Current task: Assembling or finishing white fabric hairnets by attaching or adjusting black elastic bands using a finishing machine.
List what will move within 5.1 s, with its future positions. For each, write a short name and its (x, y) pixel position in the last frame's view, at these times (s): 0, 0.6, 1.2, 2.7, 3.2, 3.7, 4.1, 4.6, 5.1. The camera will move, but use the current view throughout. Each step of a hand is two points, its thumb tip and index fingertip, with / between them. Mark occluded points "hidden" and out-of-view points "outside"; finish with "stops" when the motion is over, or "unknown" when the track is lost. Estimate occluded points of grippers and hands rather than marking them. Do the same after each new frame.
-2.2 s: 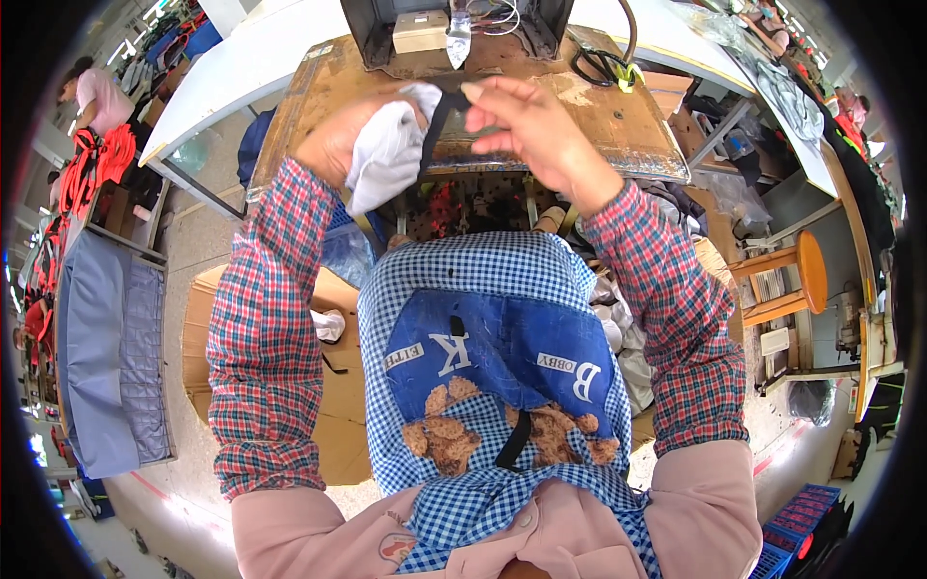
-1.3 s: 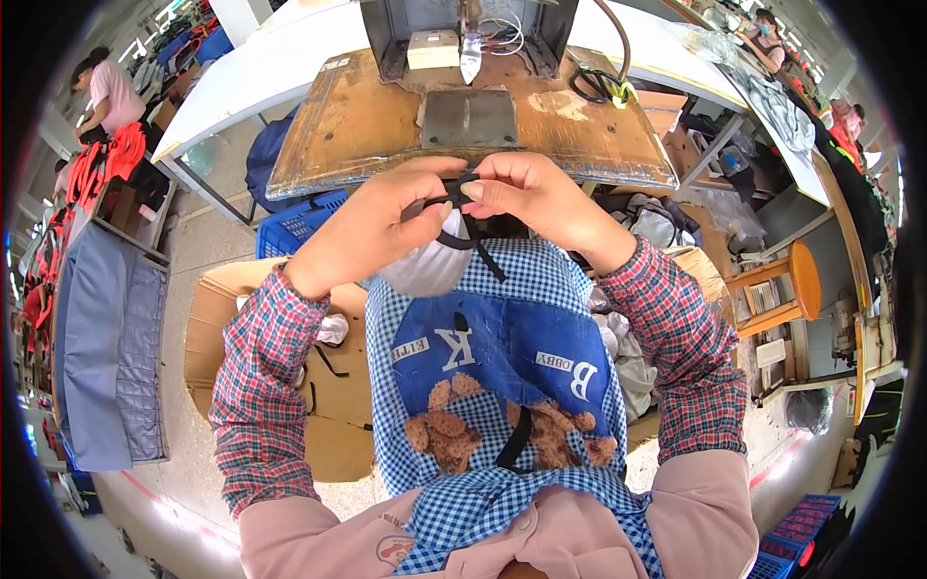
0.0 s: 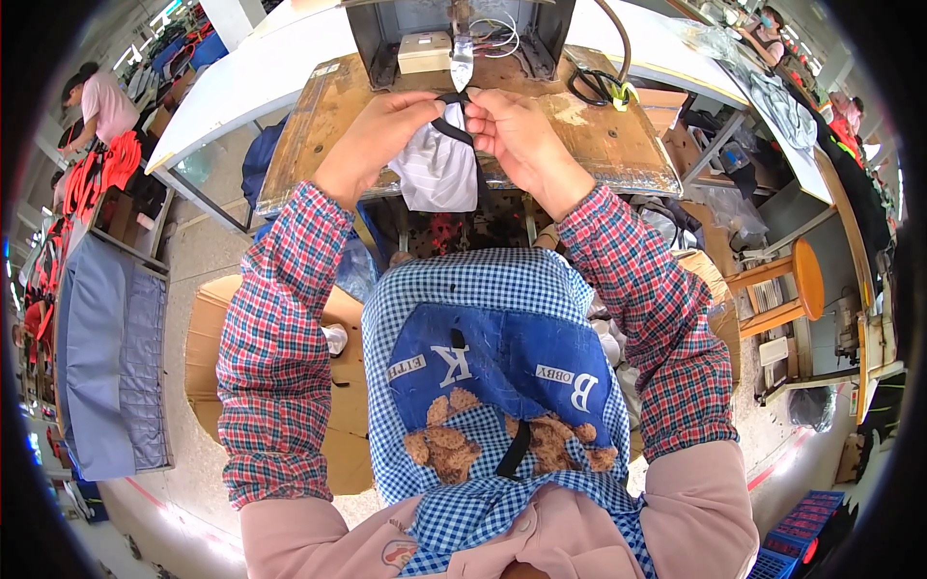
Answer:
white hairnet with black elastic band: (437, 166) (445, 165) (448, 164) (431, 197) (426, 191) (422, 184) (423, 169) (426, 158) (583, 230)
left hand: (443, 107)/(444, 107) (441, 102)/(453, 108) (442, 102)/(456, 111) (445, 138)/(441, 141) (442, 130)/(438, 137) (440, 125)/(436, 133) (440, 100)/(438, 113) (442, 91)/(439, 106) (592, 174)/(583, 143)
right hand: (475, 93)/(469, 104) (477, 90)/(468, 99) (479, 86)/(471, 95) (476, 141)/(469, 138) (474, 135)/(467, 134) (481, 122)/(471, 119) (478, 101)/(468, 104) (483, 85)/(473, 89) (547, 222)/(534, 218)

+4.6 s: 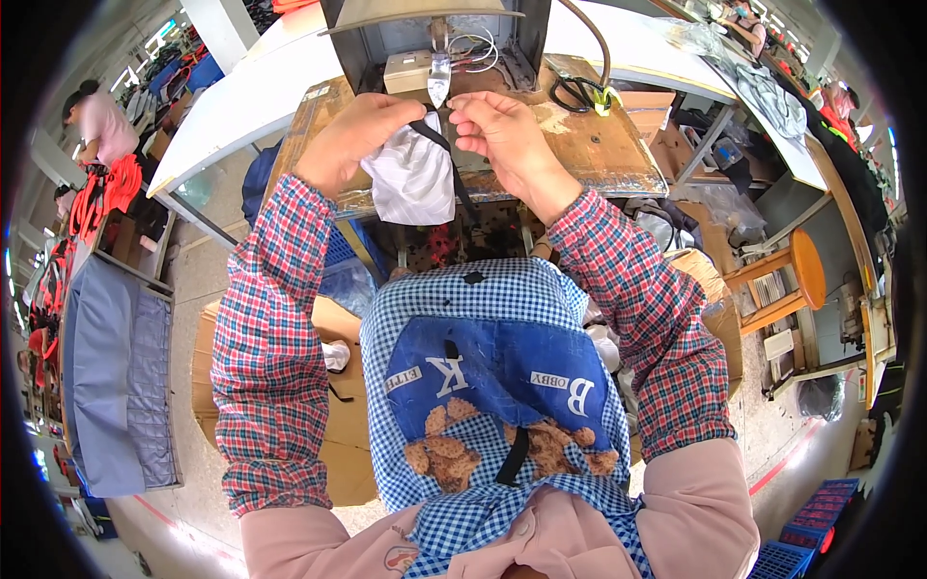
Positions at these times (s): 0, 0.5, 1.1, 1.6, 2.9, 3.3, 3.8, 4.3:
white hairnet with black elastic band: (413, 177) (560, 236) hidden hidden hidden hidden hidden hidden
white hairnet with black elastic band: (335, 355) (335, 355) (335, 355) (335, 355) (449, 363) (458, 390) (460, 359) (445, 375)
left hand: (423, 111)/(422, 125) (561, 182)/(556, 153) (330, 324)/(339, 319) (329, 373)/(330, 379) (403, 400)/(404, 370) (448, 357)/(433, 356) (448, 339)/(431, 299) (454, 356)/(421, 347)
right hand: (462, 103)/(453, 107) (534, 232)/(521, 228) (462, 353)/(446, 328) (489, 273)/(481, 259) (462, 312)/(449, 304) (458, 377)/(434, 323) (478, 340)/(468, 332) (476, 341)/(455, 320)

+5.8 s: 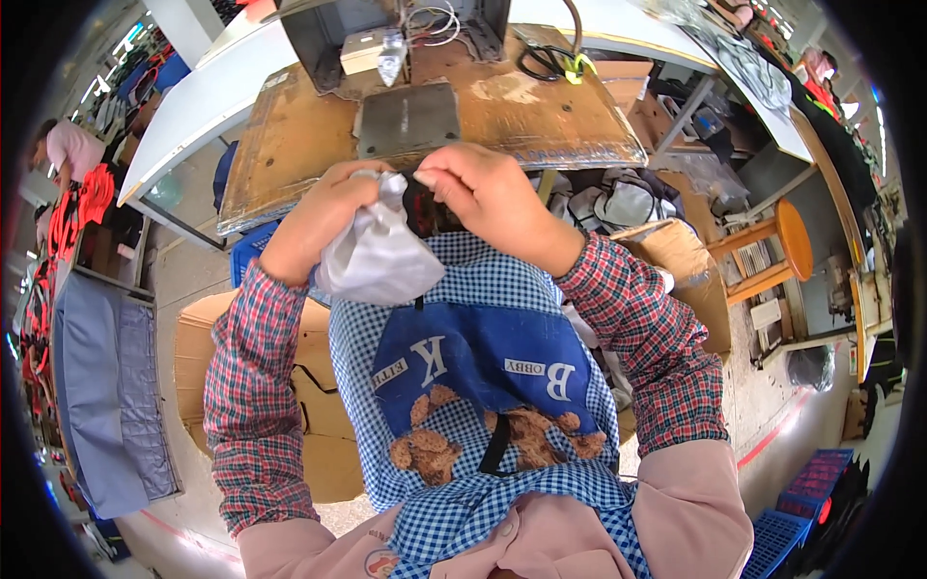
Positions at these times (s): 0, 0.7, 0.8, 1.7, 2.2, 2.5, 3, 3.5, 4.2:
white hairnet with black elastic band: (378, 250) (362, 162) (361, 158) (355, 156) (358, 155) (375, 221) (417, 249) (395, 297) (375, 245)
left hand: (378, 201)/(387, 198) (369, 103)/(384, 111) (365, 101)/(383, 108) (365, 101)/(376, 106) (365, 98)/(376, 105) (378, 150)/(403, 140) (422, 256)/(392, 193) (388, 272)/(387, 256) (389, 193)/(394, 189)
right hand: (426, 177)/(430, 171) (409, 96)/(415, 96) (408, 92)/(413, 91) (410, 82)/(410, 89) (412, 77)/(409, 89) (415, 133)/(405, 148) (415, 205)/(417, 224) (420, 239)/(420, 250) (423, 171)/(418, 182)

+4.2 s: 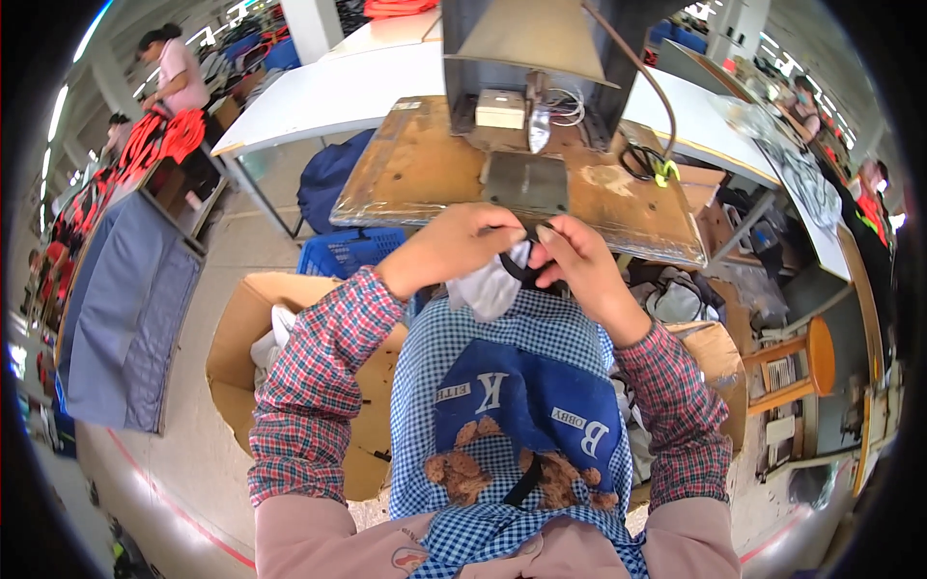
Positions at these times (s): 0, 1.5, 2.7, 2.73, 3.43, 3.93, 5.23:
white hairnet with black elastic band: (490, 279) (507, 213) (510, 212) (510, 212) (509, 213) (504, 214) (498, 284)
left hand: (518, 241)/(518, 239) (518, 161)/(524, 166) (522, 159)/(527, 165) (522, 159)/(527, 165) (520, 158)/(527, 165) (515, 162)/(522, 167) (522, 227)/(528, 234)
right hand: (545, 232)/(537, 240) (546, 159)/(539, 165) (551, 157)/(545, 166) (551, 157)/(545, 165) (552, 153)/(546, 163) (565, 156)/(558, 166) (561, 222)/(554, 232)

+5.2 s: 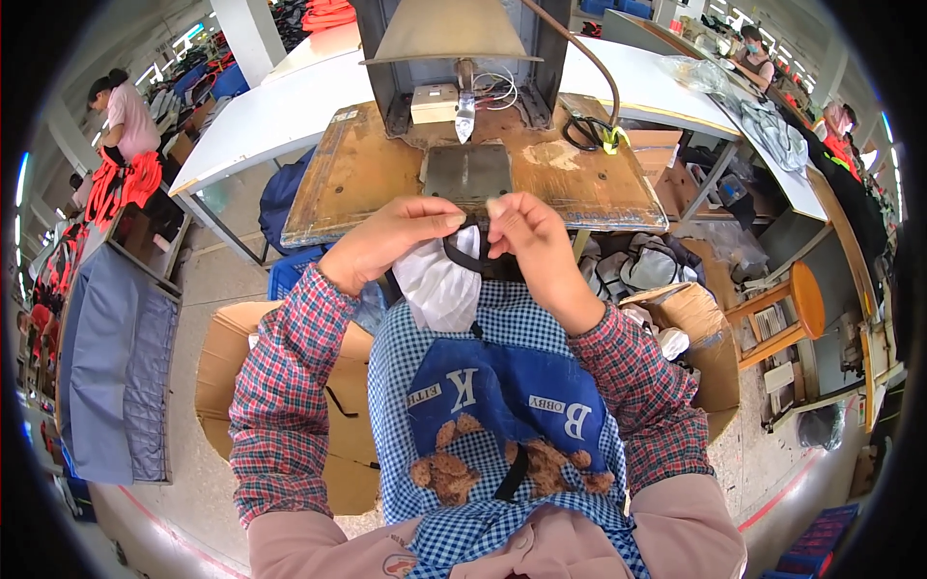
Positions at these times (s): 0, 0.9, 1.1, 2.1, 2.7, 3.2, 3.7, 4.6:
white hairnet with black elastic band: (439, 281) (618, 310) hidden hidden (649, 324) stops
white hairnet with black elastic band: hidden hidden hidden (314, 396) (422, 348) (479, 392) (475, 395) (441, 369)
left hand: (457, 219)/(467, 224) (405, 286)/(415, 274) (298, 351)/(296, 351) (311, 381)/(311, 386) (448, 389)/(440, 381) (481, 377)/(465, 370) (475, 385)/(468, 365) (445, 341)/(458, 337)
right hand: (496, 207)/(492, 217) (626, 320)/(625, 298) (671, 341)/(687, 326) (536, 311)/(531, 292) (456, 352)/(460, 337) (490, 341)/(475, 346) (485, 360)/(477, 347) (491, 343)/(477, 323)

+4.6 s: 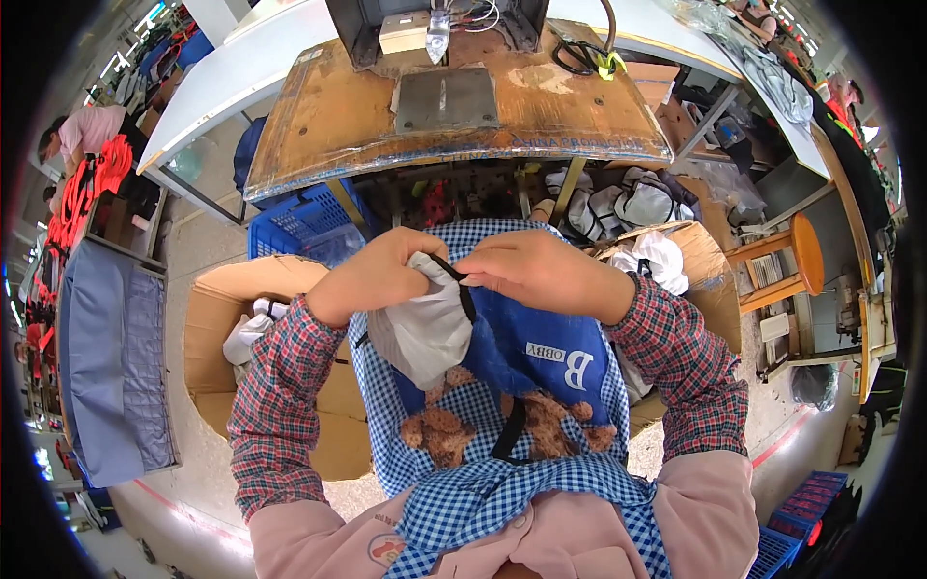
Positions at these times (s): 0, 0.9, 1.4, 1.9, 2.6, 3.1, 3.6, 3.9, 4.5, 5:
white hairnet with black elastic band: (423, 321) (449, 311) (393, 215) (380, 138) (377, 129) (384, 129) (381, 136) (391, 187) (444, 236) (417, 274)
left hand: (426, 288)/(441, 283) (456, 281)/(457, 257) (411, 170)/(431, 164) (398, 110)/(388, 105) (402, 109)/(400, 90) (408, 103)/(398, 95) (393, 102)/(404, 100) (408, 148)/(426, 145) (442, 205)/(435, 147) (434, 207)/(435, 207)
right hand: (479, 289)/(461, 267) (491, 267)/(481, 251) (473, 155)/(476, 151) (455, 77)/(454, 78) (459, 71)/(455, 70) (462, 67)/(456, 70) (457, 68)/(452, 78) (458, 114)/(446, 130) (441, 179)/(439, 189) (462, 175)/(463, 186)

